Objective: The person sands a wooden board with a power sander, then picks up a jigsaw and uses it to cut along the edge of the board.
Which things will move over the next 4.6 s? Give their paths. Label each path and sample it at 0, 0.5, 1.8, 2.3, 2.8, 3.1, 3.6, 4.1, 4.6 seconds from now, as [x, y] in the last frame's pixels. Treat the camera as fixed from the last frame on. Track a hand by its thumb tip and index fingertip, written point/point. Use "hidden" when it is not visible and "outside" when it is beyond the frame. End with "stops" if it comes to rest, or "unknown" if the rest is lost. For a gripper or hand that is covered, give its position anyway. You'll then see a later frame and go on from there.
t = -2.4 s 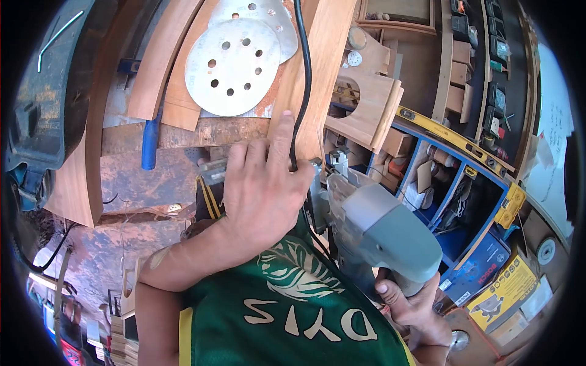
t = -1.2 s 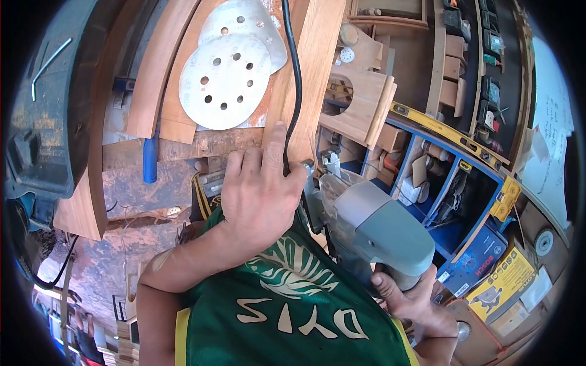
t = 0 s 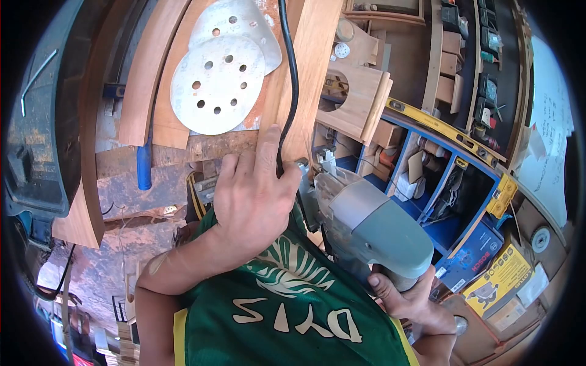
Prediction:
left hand: [282, 179]/[280, 169] [282, 177]/[281, 166] [283, 176]/[282, 164] [281, 174]/[280, 162] [287, 171]/[284, 162] [280, 173]/[283, 159] stops

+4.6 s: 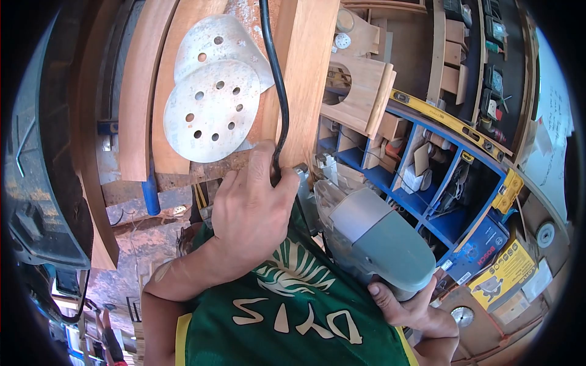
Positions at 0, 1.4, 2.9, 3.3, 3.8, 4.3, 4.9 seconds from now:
green and grey corded jigsaw: [371, 233] [370, 233] [370, 231] [370, 231] [370, 230] [366, 233] [355, 236]
left hand: [280, 189]/[282, 176] [281, 186]/[285, 171] [281, 183]/[285, 166] [280, 181]/[285, 163] [280, 179]/[285, 160] [283, 179]/[285, 162] [294, 169]/[292, 156]
right hand: [370, 286]/[379, 271] [370, 287]/[379, 270] [369, 287]/[378, 269] [365, 291]/[384, 256] [369, 286]/[378, 263] [374, 291]/[396, 257] [362, 298]/[378, 272]

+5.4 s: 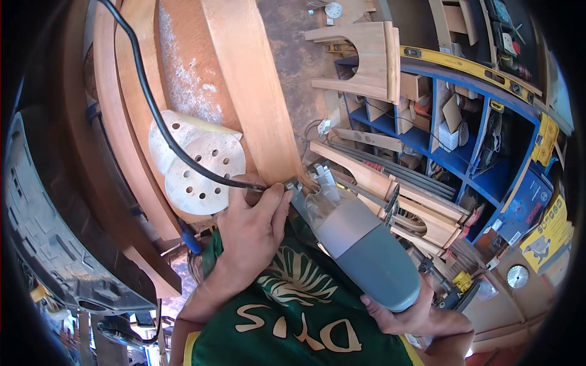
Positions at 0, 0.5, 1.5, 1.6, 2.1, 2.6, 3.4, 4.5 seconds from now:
left hand: [289, 195]/[280, 188] [286, 196]/[279, 187] [287, 195]/[279, 190] [287, 197]/[279, 190] [288, 201]/[278, 196] [288, 202]/[278, 197] [290, 208]/[279, 205] [283, 203]/[277, 200]
right hand: [364, 304]/[383, 275] [360, 301]/[376, 274] [362, 300]/[375, 275] [363, 298]/[377, 273] [367, 293]/[377, 274] [367, 289]/[377, 271] [371, 292]/[382, 274] [365, 293]/[377, 269]

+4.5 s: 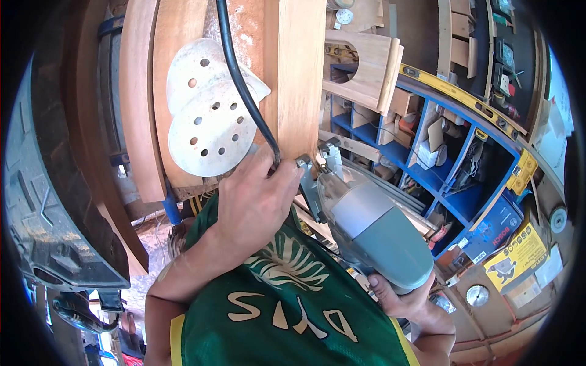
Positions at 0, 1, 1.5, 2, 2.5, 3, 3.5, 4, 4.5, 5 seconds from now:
left hand: [296, 175]/[292, 170] [296, 170]/[290, 167] [295, 168]/[291, 163] [297, 166]/[293, 159] [295, 164]/[292, 155] [296, 162]/[293, 153] [296, 158]/[293, 150] [296, 156]/[293, 147] stops

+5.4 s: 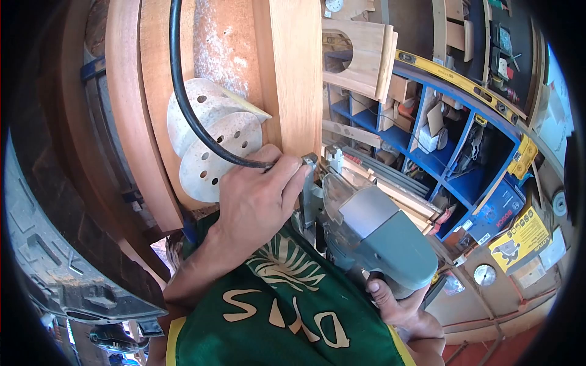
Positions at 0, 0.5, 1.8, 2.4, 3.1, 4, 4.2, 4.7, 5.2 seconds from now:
left hand: [300, 170]/[293, 167] [300, 168]/[294, 164] [289, 169]/[288, 156] [288, 170]/[273, 131] [287, 170]/[268, 113] [289, 173]/[270, 114] [289, 171]/[271, 113] [289, 175]/[270, 116] [296, 178]/[270, 112]

